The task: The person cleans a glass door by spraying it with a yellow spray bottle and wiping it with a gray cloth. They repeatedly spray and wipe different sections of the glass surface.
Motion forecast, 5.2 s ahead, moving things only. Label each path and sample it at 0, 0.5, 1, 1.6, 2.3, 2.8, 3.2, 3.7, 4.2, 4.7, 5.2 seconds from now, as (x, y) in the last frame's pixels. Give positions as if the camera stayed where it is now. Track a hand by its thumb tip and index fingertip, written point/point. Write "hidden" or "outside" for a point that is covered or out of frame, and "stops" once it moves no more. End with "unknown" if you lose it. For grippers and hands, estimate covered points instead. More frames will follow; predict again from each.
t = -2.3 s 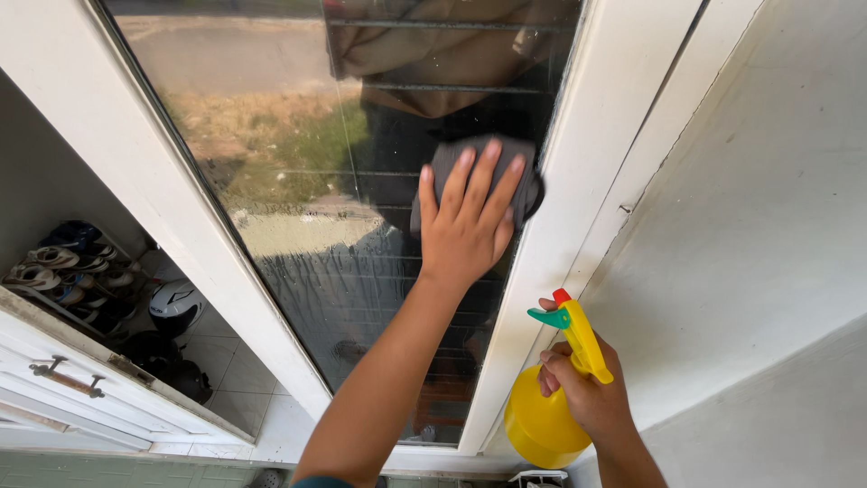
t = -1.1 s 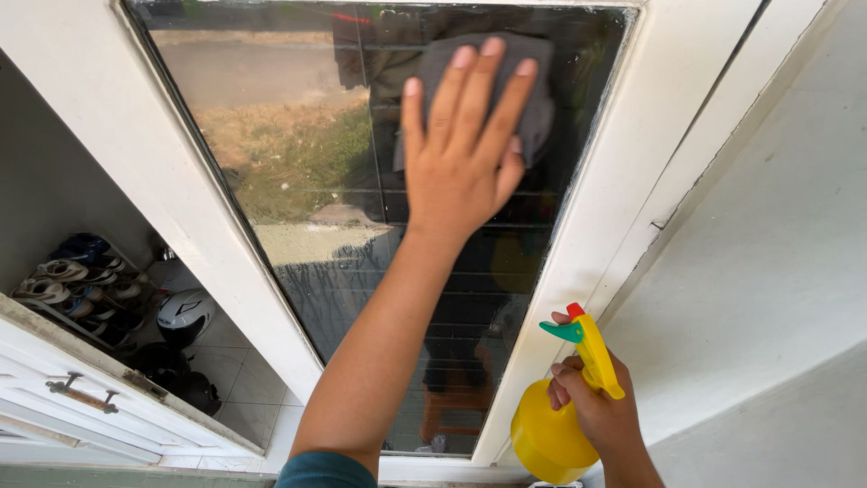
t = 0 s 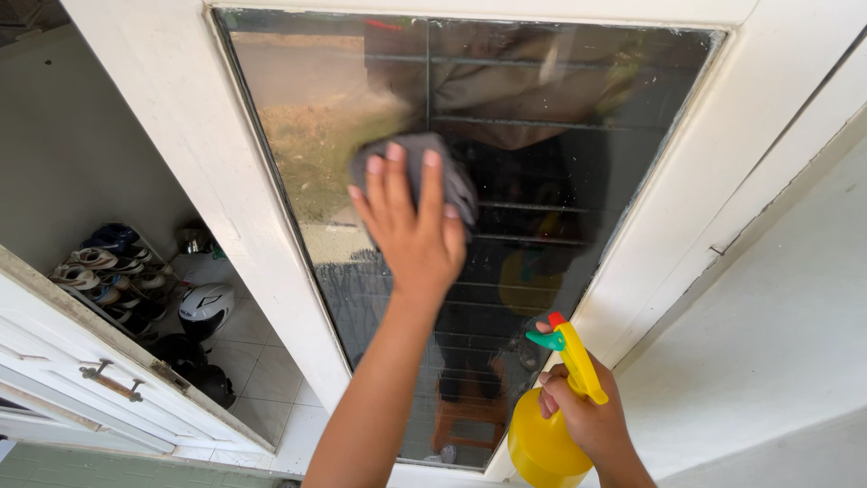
gray cloth: (413, 187) (590, 93) (401, 169) (307, 123) (332, 125) (306, 105) (304, 82) (291, 81) (413, 121) (395, 179) (387, 129)
yellow spray bottle: (557, 413) (549, 407) (519, 412) (493, 438) (485, 407) (464, 381) (462, 400) (480, 408) (504, 416) (517, 422) (512, 424)
left hand: (445, 200)/(431, 150) (601, 128)/(642, 55) (438, 182)/(428, 129) (347, 144)/(317, 82) (374, 144)/(346, 83) (354, 127)/(312, 66) (347, 113)/(327, 44) (334, 116)/(302, 44) (450, 151)/(449, 83) (433, 194)/(405, 144) (422, 158)/(408, 98)
right hand: (547, 381)/(541, 331) (540, 374)/(534, 325) (507, 382)/(500, 330) (477, 410)/(471, 356) (485, 373)/(480, 316) (468, 343)/(456, 280) (460, 366)/(444, 310) (478, 376)/(464, 317) (506, 384)/(495, 323) (516, 391)/(508, 327) (516, 392)/(506, 331)

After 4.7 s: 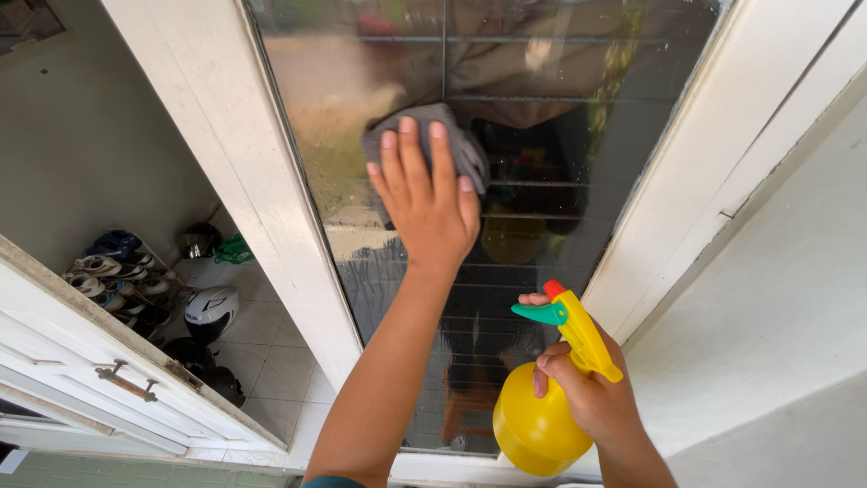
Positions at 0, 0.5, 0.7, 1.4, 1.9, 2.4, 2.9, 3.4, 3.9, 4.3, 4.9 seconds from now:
gray cloth: (425, 160) (418, 110) (370, 177) (378, 183) (383, 187) (411, 173) (440, 225) (375, 216) (466, 155) (480, 235) (543, 223)
yellow spray bottle: (553, 390) (547, 393) (539, 402) (537, 417) (534, 393) (519, 386) (533, 394) (557, 399) (576, 405) (581, 400) (581, 363)
left hand: (462, 173)/(435, 124) (451, 138)/(439, 79) (404, 198)/(381, 154) unknown
right hand: (550, 361)/(539, 301) (549, 362)/(536, 305) (539, 372)/(527, 317) (531, 382)/(531, 372) (528, 350)/(542, 373) (509, 340)/(523, 368) (521, 351)/(536, 376) (548, 355)/(560, 382) (564, 362)/(576, 387) (568, 361)/(582, 384) (569, 314)/(573, 330)

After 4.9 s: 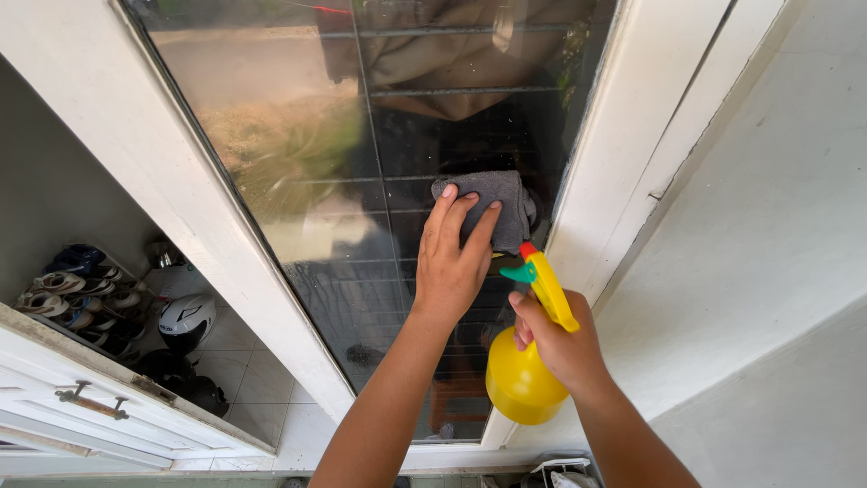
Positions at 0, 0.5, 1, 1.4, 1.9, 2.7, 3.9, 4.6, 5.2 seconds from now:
gray cloth: (484, 210) (488, 213) (475, 218) (479, 211) (486, 212) (487, 211) (504, 160) (470, 173) (421, 187)
yellow spray bottle: (530, 347) (511, 327) (509, 314) (501, 304) (503, 302) (491, 301) (372, 360) (361, 370) (350, 375)
left hand: (483, 230)/(495, 206) (489, 235)/(481, 209) (473, 279)/(470, 248) (519, 334)/(491, 264) (519, 297)/(502, 250) (505, 303)/(494, 283) (388, 360)/(380, 348) (378, 363)/(366, 357) (367, 373)/(358, 364)
right hand: (517, 299)/(521, 315) (499, 270)/(500, 285) (499, 257)/(507, 280) (487, 262)/(489, 282) (471, 268)/(487, 273) (501, 243)/(500, 205) (450, 203)/(479, 147) (424, 207)/(452, 158) (385, 221)/(391, 175)

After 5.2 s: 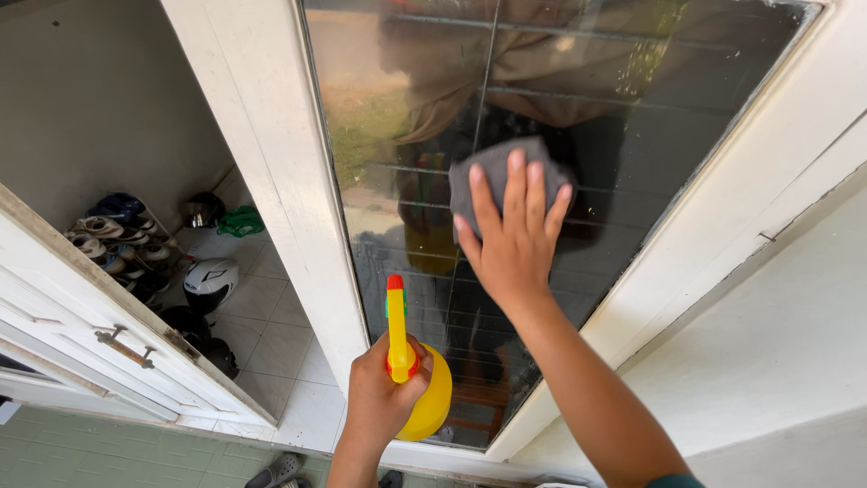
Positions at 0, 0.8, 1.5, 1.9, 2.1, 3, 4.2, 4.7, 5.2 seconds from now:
gray cloth: (509, 190) (534, 218) (494, 184) (408, 204) (454, 187) (442, 210) (575, 280) (570, 293) (586, 265)
yellow spray bottle: (410, 369) (384, 378) (355, 386) (354, 386) (355, 384) (383, 380) (419, 401) (436, 403) (456, 407)
left hand: (427, 370)/(419, 359) (401, 360)/(393, 362) (373, 366)/(364, 370) (371, 364)/(362, 368) (371, 363)/(363, 367) (398, 361)/(391, 364) (437, 392)/(427, 390) (454, 397)/(444, 393) (473, 398)/(463, 396)
right hand: (463, 219)/(483, 174) (485, 228)/(521, 183) (443, 209)/(474, 158) (378, 238)/(368, 193) (408, 215)/(420, 165) (416, 243)/(415, 204) (529, 293)/(559, 262) (531, 309)/(552, 278) (537, 277)/(577, 245)

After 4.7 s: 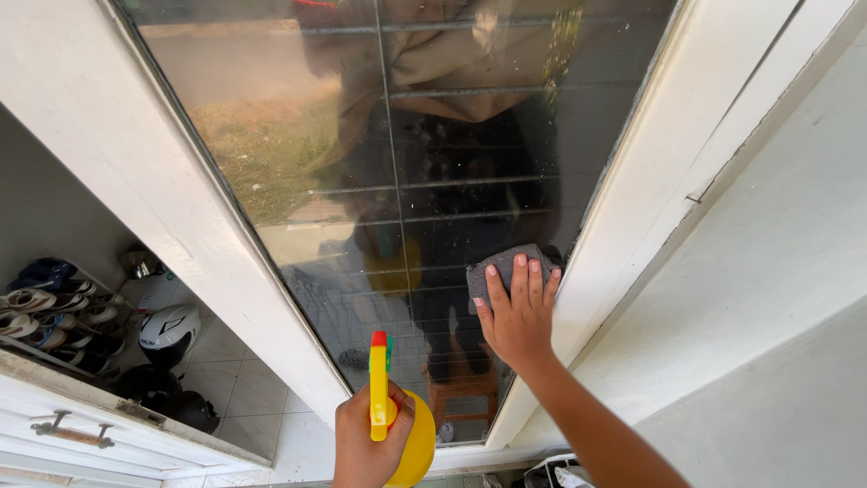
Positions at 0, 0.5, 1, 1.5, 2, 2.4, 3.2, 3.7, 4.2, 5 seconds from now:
gray cloth: (511, 278) (517, 248) (532, 213) (525, 238) (513, 231) (519, 231) (515, 236) (510, 201) (518, 166) (508, 197)
yellow spray bottle: (393, 416) (413, 416) (425, 414) (437, 397) (475, 336) (503, 311) (500, 322) (462, 358) (461, 372) (459, 388)
left hand: (410, 406)/(400, 404) (429, 403)/(419, 403) (441, 404)/(431, 402) (454, 382)/(445, 383) (497, 319)/(498, 307) (525, 295)/(515, 293) (519, 308)/(508, 306) (482, 337)/(476, 345) (483, 345)/(472, 357) (475, 357)/(465, 372)
right hand: (477, 300)/(490, 266) (473, 269)/(504, 231) (485, 239)/(517, 197) (480, 258)/(506, 218) (522, 266)/(513, 218) (537, 264)/(520, 221) (499, 272)/(511, 225) (477, 241)/(502, 183) (471, 207)/(514, 151) (470, 225)/(506, 172)

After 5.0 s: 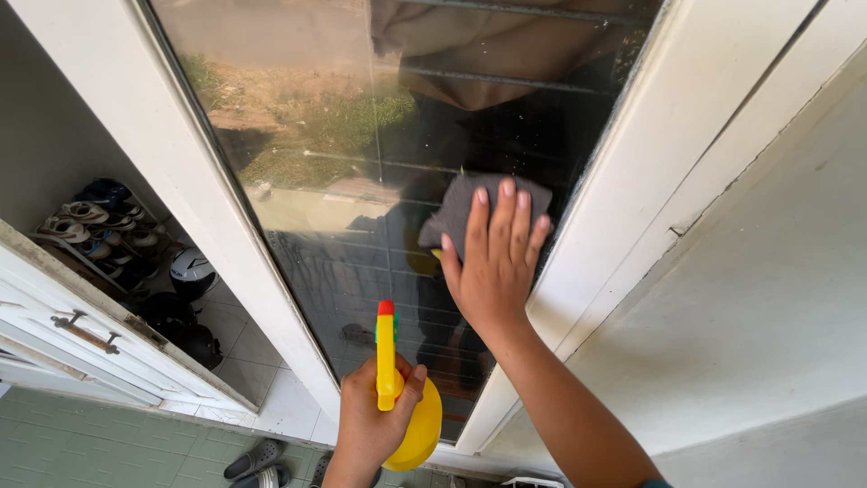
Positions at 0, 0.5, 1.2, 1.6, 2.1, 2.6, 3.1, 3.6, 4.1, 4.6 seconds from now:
gray cloth: (488, 217) (443, 193) (377, 216) (422, 193) (372, 240) (296, 218) (288, 198) (300, 185) (313, 221) (296, 252)
yellow spray bottle: (400, 397) (362, 400) (303, 407) (295, 407) (275, 418) (255, 440) (253, 443) (254, 445) (253, 450) (239, 456)
left hand: (423, 371)/(410, 383) (389, 373)/(373, 383) (327, 382)/(314, 392) (319, 382)/(306, 392) (300, 393)/(285, 407) (279, 415)/(267, 426) (275, 420)/(267, 427) (279, 424)/(267, 430) (278, 429)/(267, 435) (262, 433)/(253, 439)
right hand: (446, 238)/(488, 192) (401, 214)/(442, 170) (346, 239)/(361, 195) (379, 207)/(421, 164) (343, 258)/(347, 215) (292, 255)/(246, 214) (288, 234)/(248, 210) (305, 221)/(257, 188) (323, 250)/(266, 224) (307, 276)/(260, 251)

